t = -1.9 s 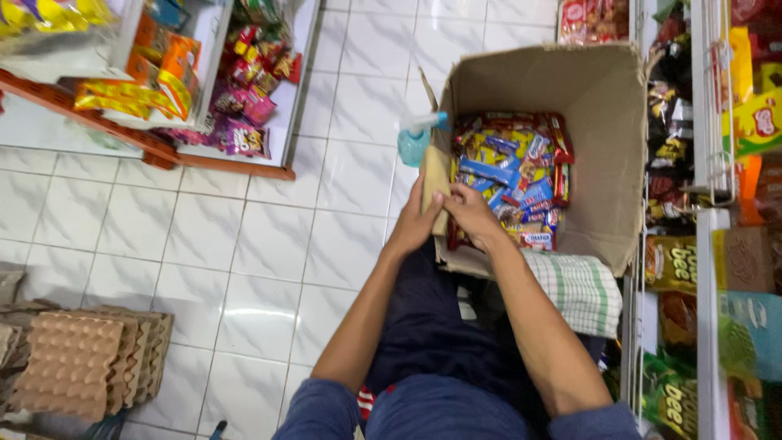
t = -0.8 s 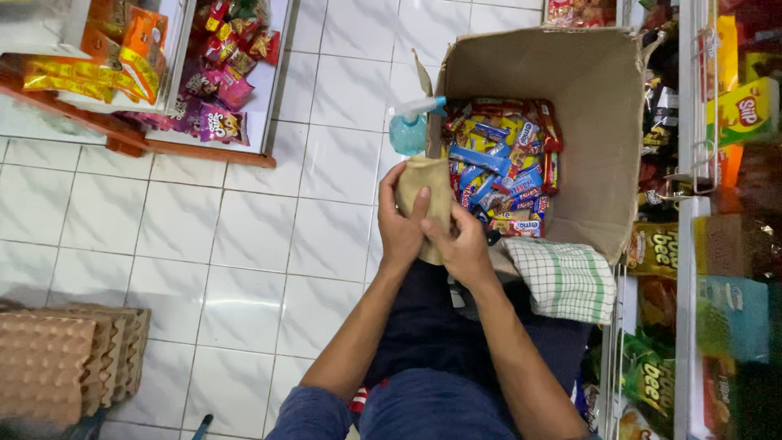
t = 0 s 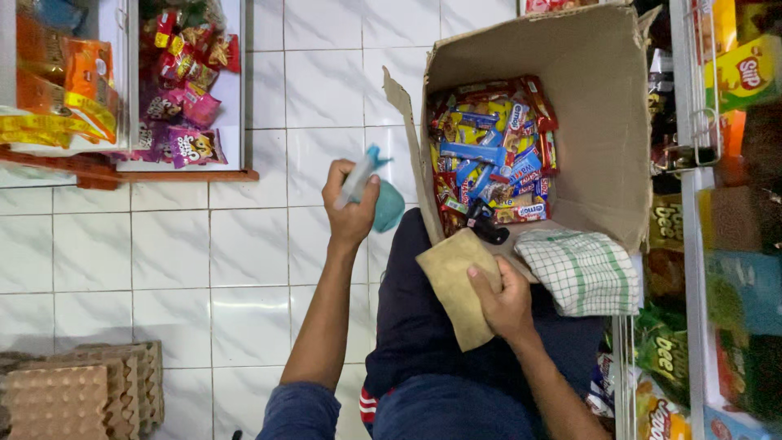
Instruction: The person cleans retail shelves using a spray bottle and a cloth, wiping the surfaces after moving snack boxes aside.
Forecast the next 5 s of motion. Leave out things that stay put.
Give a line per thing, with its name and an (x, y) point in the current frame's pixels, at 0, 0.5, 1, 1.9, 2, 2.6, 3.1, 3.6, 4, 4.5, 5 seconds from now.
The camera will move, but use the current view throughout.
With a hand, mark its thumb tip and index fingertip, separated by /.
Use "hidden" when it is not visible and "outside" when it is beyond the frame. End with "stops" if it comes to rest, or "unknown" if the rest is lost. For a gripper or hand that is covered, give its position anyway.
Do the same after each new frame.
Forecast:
tan cleaning cloth: (464, 286) (480, 268) (496, 236) (496, 243) (517, 257) (704, 401) outside outside outside outside outside
teal spray bottle: (376, 196) (421, 239) (459, 185) (427, 217) (452, 237) (616, 362) outside outside outside outside outside
large cardboard box of snacks: (533, 141) (533, 141) (569, 146) (515, 144) (533, 146) (614, 210) stops
left hand: (374, 174)/(364, 174) (449, 212)/(461, 173) (490, 152)/(486, 139) (445, 194)/(447, 166) (467, 222)/(472, 204) (630, 338)/(649, 323) outside outside outside outside outside
right hand: (470, 271)/(475, 265) (474, 266)/(500, 235) (491, 233)/(512, 215) (497, 244)/(508, 217) (518, 251)/(537, 237) (754, 418)/(771, 397) outside outside outside outside outside

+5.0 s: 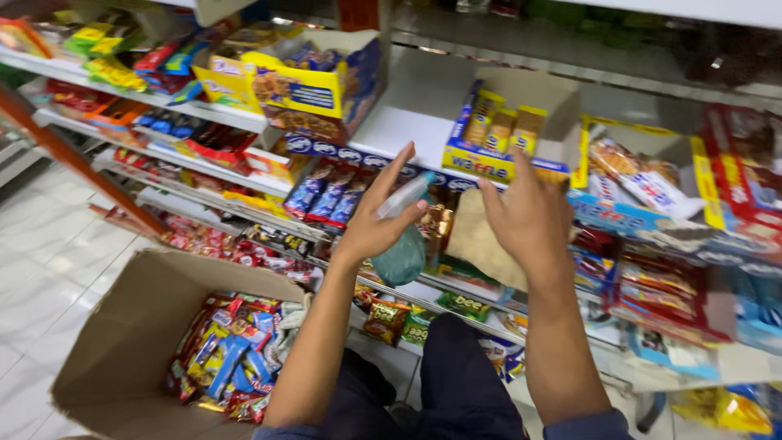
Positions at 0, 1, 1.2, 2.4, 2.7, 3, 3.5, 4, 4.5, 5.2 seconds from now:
tan cleaning cloth: (479, 238) (625, 267) (649, 303) (710, 312) outside outside (663, 301) (556, 222) (549, 201) (526, 182)
teal spray bottle: (400, 242) (550, 263) (553, 275) (616, 288) (697, 292) (746, 277) (601, 294) (436, 263) (425, 247) (435, 246)
yellow Waffle snack box: (513, 125) (679, 159) (679, 165) (770, 153) outside outside outside hidden hidden hidden
light blue Waffle snack box: (641, 189) (641, 189) (675, 230) (701, 233) outside outside outside stops
left hand: (423, 205)/(409, 146) (575, 239)/(581, 165) (582, 247)/(577, 173) (635, 261)/(614, 178) (735, 263)/(751, 160) outside (626, 251)/(635, 239) (445, 189)/(439, 182) (455, 156)/(442, 170) (469, 159)/(454, 168)
right hand: (480, 180)/(511, 146) (643, 226)/(700, 200) (685, 256)/(766, 239) outside outside outside (734, 286)/(755, 285) (581, 161)/(585, 180) (544, 164)/(550, 160) (532, 206)/(523, 167)

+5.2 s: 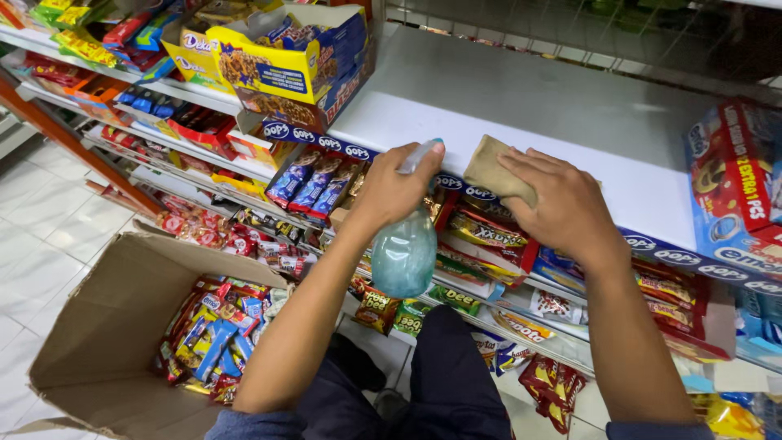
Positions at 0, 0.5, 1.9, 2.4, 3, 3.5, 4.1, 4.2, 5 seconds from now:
tan cleaning cloth: (501, 174) (474, 122) (409, 129) (379, 109) (451, 83) (529, 122) (506, 155) (540, 142) (522, 155)
teal spray bottle: (403, 238) (379, 215) (348, 234) (351, 237) (381, 238) (388, 237) (405, 243) (404, 244) (420, 249)
left hand: (440, 147)/(428, 155) (388, 173)/(382, 158) (378, 188)/(367, 182) (381, 189)/(372, 182) (417, 194)/(402, 187) (418, 190)/(405, 188) (438, 197)/(425, 193) (439, 197)/(428, 189) (456, 200)/(440, 196)
right hand: (507, 199)/(499, 157) (489, 136)/(494, 121) (441, 138)/(410, 125) (408, 129)/(383, 112) (465, 110)/(452, 100) (555, 148)/(537, 128) (543, 186)/(507, 151) (562, 167)/(537, 137) (551, 192)/(524, 158)

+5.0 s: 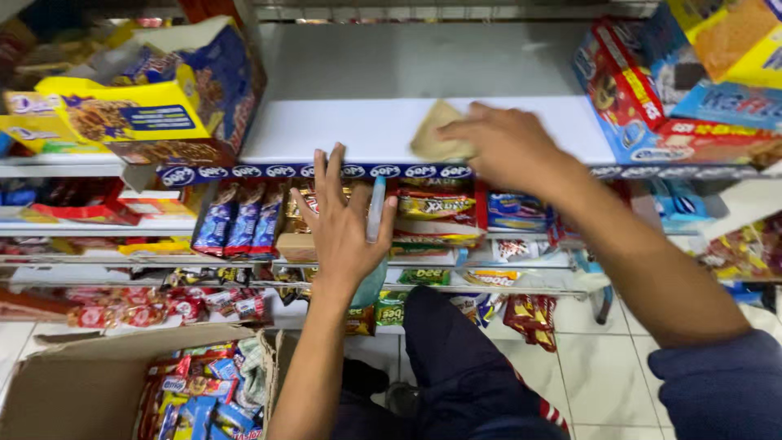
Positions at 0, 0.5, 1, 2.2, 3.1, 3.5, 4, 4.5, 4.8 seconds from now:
tan cleaning cloth: (440, 132) (456, 76) (534, 109) (426, 104) (340, 145) (401, 152) (332, 148) (378, 157) (320, 152)
teal spray bottle: (371, 259) (418, 257) (416, 260) (410, 264) (324, 278) (326, 280) (324, 276) (319, 275) (313, 280)
left hand: (391, 198)/(374, 197) (438, 200)/(424, 190) (434, 206)/(418, 198) (427, 211)/(411, 206) (343, 222)/(328, 209) (348, 223)/(334, 216) (343, 221)/(331, 209) (339, 225)/(328, 215) (335, 228)/(323, 211)
right hand: (478, 160)/(443, 134) (460, 103)/(460, 103) (559, 123)/(533, 110) (444, 127)/(445, 111) (381, 169)/(339, 154) (429, 182)/(393, 161) (363, 175)/(329, 161) (407, 192)/(373, 173) (353, 187)/(319, 171)

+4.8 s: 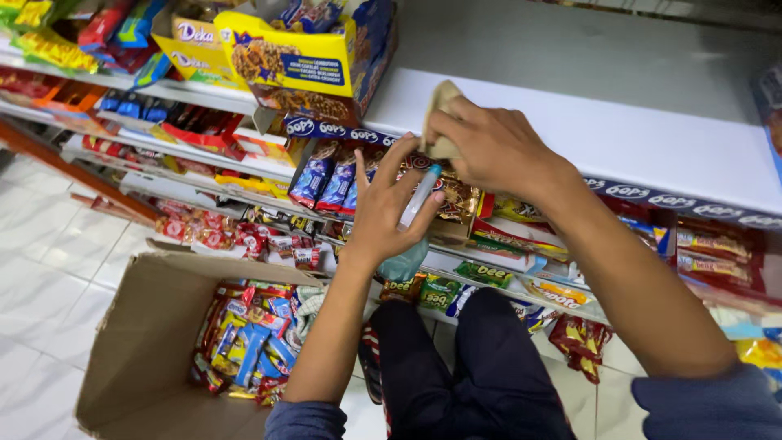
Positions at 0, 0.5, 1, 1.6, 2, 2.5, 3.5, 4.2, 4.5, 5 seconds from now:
tan cleaning cloth: (441, 117) (500, 140) (670, 171) (668, 144) (454, 108) (425, 42) (489, 53) (577, 98) (438, 106) (483, 131)
teal spray bottle: (407, 242) (443, 252) (512, 264) (511, 259) (407, 236) (402, 231) (436, 242) (436, 244) (408, 239) (421, 243)
left hand: (439, 196)/(429, 178) (479, 214)/(466, 197) (567, 226)/(551, 207) (556, 219)/(539, 193) (440, 176)/(424, 169) (435, 172)/(416, 171) (469, 177)/(452, 178) (466, 195)/(453, 186) (423, 189)/(414, 175) (448, 197)/(437, 180)
right hand: (464, 159)/(435, 136) (521, 186)/(489, 155) (667, 202)/(653, 181) (656, 169)/(654, 144) (469, 144)/(443, 124) (449, 57)/(412, 48) (490, 88)/(477, 85) (595, 125)/(575, 99) (455, 136)/(432, 110) (521, 168)/(478, 147)

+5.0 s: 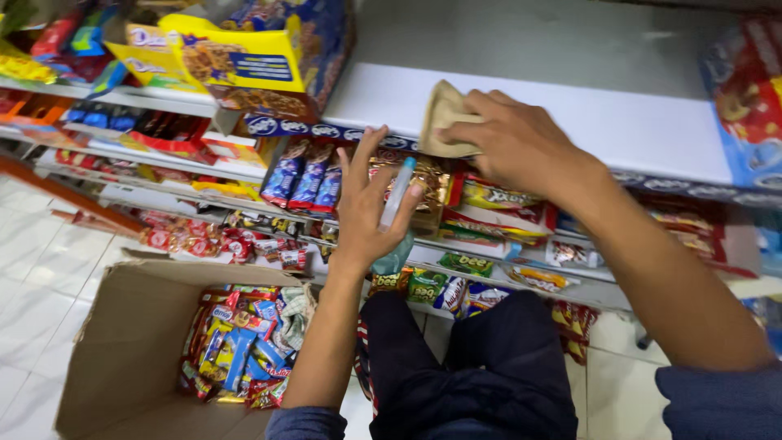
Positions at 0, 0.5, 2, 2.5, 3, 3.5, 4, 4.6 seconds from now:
tan cleaning cloth: (448, 120) (656, 104) (652, 65) (647, 103) outside outside (737, 233) (718, 225)
teal spray bottle: (393, 235) (499, 245) (526, 243) (526, 245) (589, 263) (675, 274) (645, 260) (638, 242)
red and blue Emoji snack box: (748, 108) (748, 108) (748, 108) (748, 108) (748, 108) outside outside outside
left hand: (417, 187)/(406, 171) (538, 209)/(529, 188) (564, 201)/(553, 186) (560, 203)/(550, 186) (629, 244)/(620, 221) (760, 232)/(733, 216) (725, 210)/(704, 188) (725, 187)/(705, 165)
right hand: (488, 155)/(444, 136) (672, 131)/(654, 105) (649, 89)/(644, 85) (664, 128)/(646, 106) outside outside (728, 235)/outside (702, 221)/outside

